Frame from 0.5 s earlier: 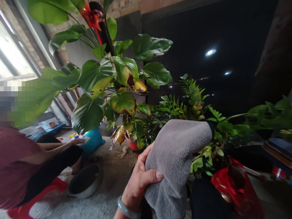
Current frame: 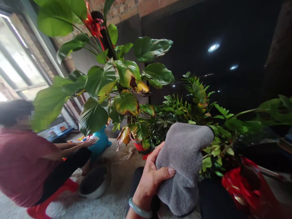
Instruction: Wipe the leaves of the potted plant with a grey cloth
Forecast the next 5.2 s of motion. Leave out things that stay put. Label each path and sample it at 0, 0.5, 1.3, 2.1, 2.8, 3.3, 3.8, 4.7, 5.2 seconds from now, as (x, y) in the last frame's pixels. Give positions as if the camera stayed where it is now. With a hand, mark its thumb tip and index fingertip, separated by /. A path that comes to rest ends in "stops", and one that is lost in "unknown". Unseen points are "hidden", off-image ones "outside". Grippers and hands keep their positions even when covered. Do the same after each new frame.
grey cloth: (182, 163) (158, 133) (166, 155) (165, 148) (176, 165) (175, 162) (176, 165) (173, 167) (168, 167)
left hand: (175, 170)/(170, 143) (158, 132)/(151, 123) (164, 152)/(162, 143) (166, 150)/(164, 143) (172, 162)/(172, 148) (172, 162)/(170, 152) (173, 162)/(172, 146) (169, 165)/(170, 151) (165, 164)/(165, 151)

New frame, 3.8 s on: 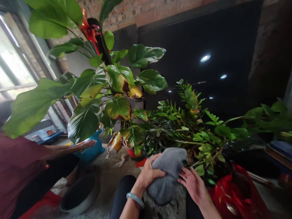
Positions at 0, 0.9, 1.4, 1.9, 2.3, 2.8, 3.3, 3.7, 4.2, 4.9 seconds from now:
grey cloth: (167, 175) (164, 176) (159, 177) (161, 181) (156, 172) (157, 176) (160, 175) (151, 146) (154, 148) (171, 181)
left hand: (164, 171)/(164, 154) (160, 174)/(161, 158) (156, 173)/(157, 158) (160, 177)/(160, 162) (157, 170)/(156, 160) (156, 174)/(156, 162) (159, 174)/(160, 161) (153, 154)/(151, 144) (157, 153)/(154, 142) (170, 177)/(171, 159)

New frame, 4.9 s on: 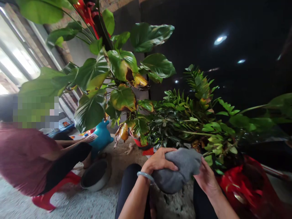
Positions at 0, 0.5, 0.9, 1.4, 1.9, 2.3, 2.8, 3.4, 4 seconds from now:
grey cloth: (177, 169) (177, 167) (169, 147) (157, 147) (156, 138) (168, 125) (182, 126) (178, 127) (174, 159)
left hand: (176, 166)/(177, 149) (174, 165)/(175, 149) (170, 154)/(170, 140) (159, 150)/(156, 137) (159, 143)/(154, 134) (170, 134)/(163, 121) (181, 137)/(176, 121) (178, 139)/(174, 125) (175, 161)/(172, 146)

